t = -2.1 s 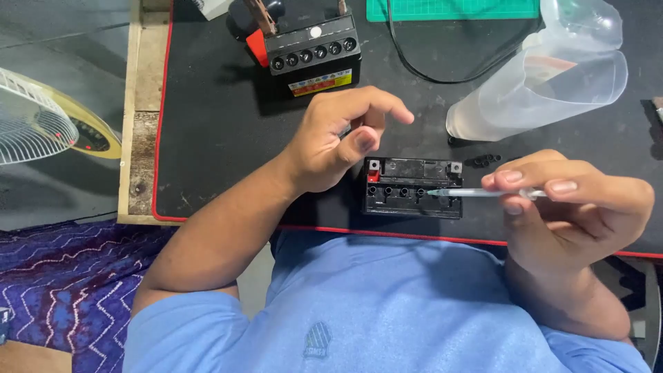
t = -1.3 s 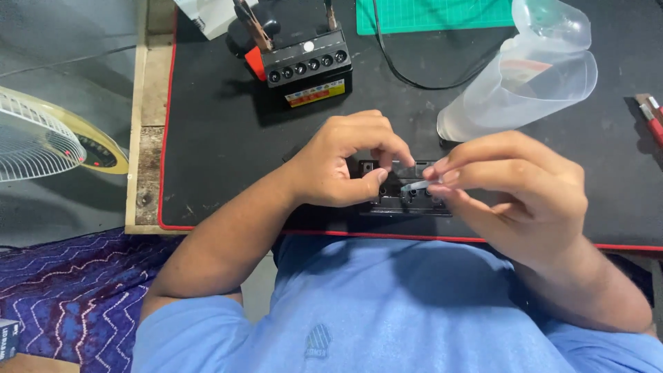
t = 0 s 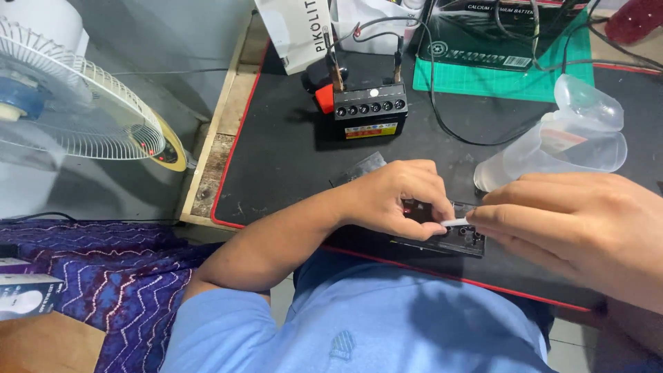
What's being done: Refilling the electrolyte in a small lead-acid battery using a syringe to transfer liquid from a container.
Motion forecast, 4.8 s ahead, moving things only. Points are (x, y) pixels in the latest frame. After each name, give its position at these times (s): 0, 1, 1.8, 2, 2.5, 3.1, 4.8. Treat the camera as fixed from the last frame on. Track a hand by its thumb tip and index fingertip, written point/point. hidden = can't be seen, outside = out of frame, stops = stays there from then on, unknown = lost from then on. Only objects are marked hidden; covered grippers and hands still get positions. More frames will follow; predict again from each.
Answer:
clear plastic syringe with white plunger: (458, 222) (469, 221) (482, 225) (484, 225) (474, 225) (468, 221) hidden
left hand: (442, 229)/(446, 226) (446, 232)/(454, 222) (443, 231)/(442, 223) (443, 232)/(442, 223) (442, 232)/(441, 223) (437, 224)/(443, 217) (434, 176)/(442, 178)
right hand: (492, 232)/(473, 218) (485, 226)/(492, 218) (628, 204)/(630, 203) (608, 241)/(626, 216) (534, 220)/(513, 200) (505, 220)/(440, 231) unknown

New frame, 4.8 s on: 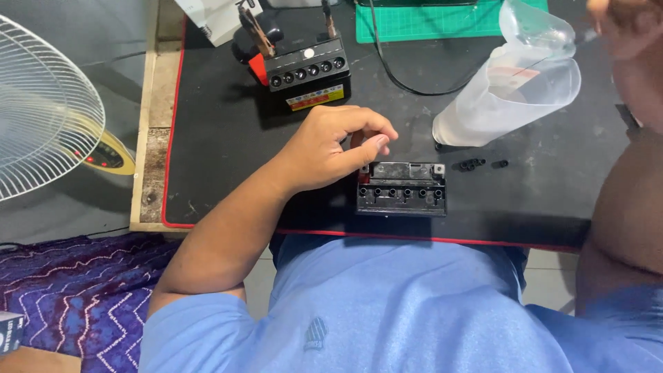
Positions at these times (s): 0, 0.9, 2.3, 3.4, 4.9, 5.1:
clear plastic syringe with white plunger: hidden (436, 176) (414, 186) (409, 188) (429, 185) (435, 186)
left hand: (384, 141)/(393, 142) (381, 171)/(393, 164) (404, 206)/(414, 173) (400, 198)/(419, 167) (401, 198)/(418, 178) (400, 199)/(418, 178)

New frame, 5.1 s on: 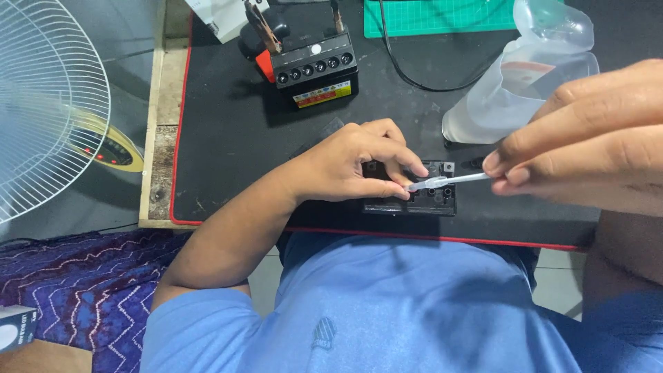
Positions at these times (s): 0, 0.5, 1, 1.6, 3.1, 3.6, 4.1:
clear plastic syringe with white plunger: (443, 181) (433, 180) (429, 183) (429, 185) (636, 36) (491, 134) (438, 167)
left hand: (407, 195)/(425, 173) (405, 194)/(421, 170) (402, 188)/(410, 174) (403, 196)/(431, 111) (373, 132)/(397, 68) (381, 129)/(412, 107) (388, 147)/(416, 127)
right hand: (502, 181)/(522, 159) (482, 197)/(428, 162) (434, 169)/(398, 195) (442, 177)/(409, 215) outside (493, 156)/(495, 157) (434, 177)/(441, 189)

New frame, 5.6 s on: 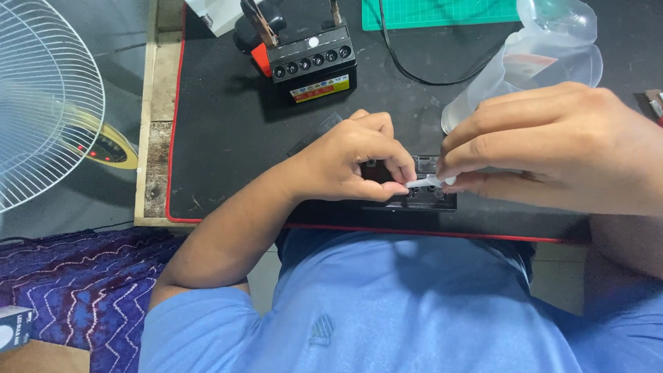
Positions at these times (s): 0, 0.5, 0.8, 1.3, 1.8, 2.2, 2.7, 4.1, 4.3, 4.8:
clear plastic syringe with white plunger: (430, 181) (437, 179) (446, 178) (430, 181) (434, 181) (433, 174) (432, 166) hidden outside outside
left hand: (405, 191)/(407, 183) (405, 191)/(406, 184) (404, 191)/(405, 183) (400, 188)/(404, 178) (398, 182)/(419, 151) (396, 184)/(426, 142) (380, 168)/(420, 134) (397, 148)/(415, 130) (397, 146)/(413, 128) (395, 144)/(412, 125)
right hand: (452, 182)/(451, 176) (475, 182)/(470, 164) (498, 185)/(492, 162) (446, 207)/(410, 186) (441, 191)/(408, 193) (440, 183)/(409, 176) (444, 174)/(420, 145) outside outside outside

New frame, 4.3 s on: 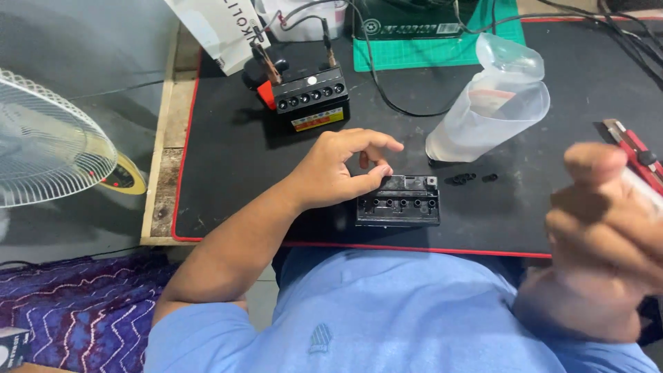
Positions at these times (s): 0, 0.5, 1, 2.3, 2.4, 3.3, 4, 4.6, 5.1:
clear plastic syringe with white plunger: (642, 189) (652, 280) (527, 195) (396, 203) (394, 206) (401, 203) (404, 202) (410, 201) (412, 201)
left hand: (387, 168)/(400, 153) (385, 167)/(399, 150) (385, 167)/(398, 153) (390, 201)/(402, 187) (392, 208)/(403, 193) (395, 211)/(403, 199) (396, 211)/(398, 203) stops
right hand: (646, 200)/(621, 164) (651, 271)/(637, 257) (549, 160)/(540, 131) (401, 204)/(394, 198) (402, 205)/(394, 201) (421, 204)/(412, 205) (413, 203)/(419, 202) (418, 203)/(441, 193) (430, 201)/(453, 198)

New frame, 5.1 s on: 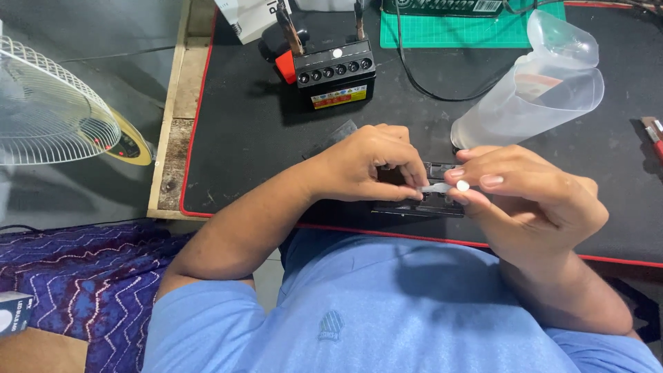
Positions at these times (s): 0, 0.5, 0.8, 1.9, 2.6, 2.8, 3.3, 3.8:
left hand: (420, 197)/(419, 190) (421, 198)/(420, 189) (414, 192)/(417, 187) (408, 190)/(426, 182) (413, 195)/(424, 180) (418, 193)/(426, 184) (416, 186)/(429, 177) (417, 193)/(426, 185)
right hand: (462, 189)/(490, 187) (457, 184)/(468, 183) (433, 193)/(453, 176) (436, 187)/(452, 177) (434, 188)/(450, 177) (436, 186)/(446, 175) (440, 180)/(450, 170) (436, 188)/(443, 179)

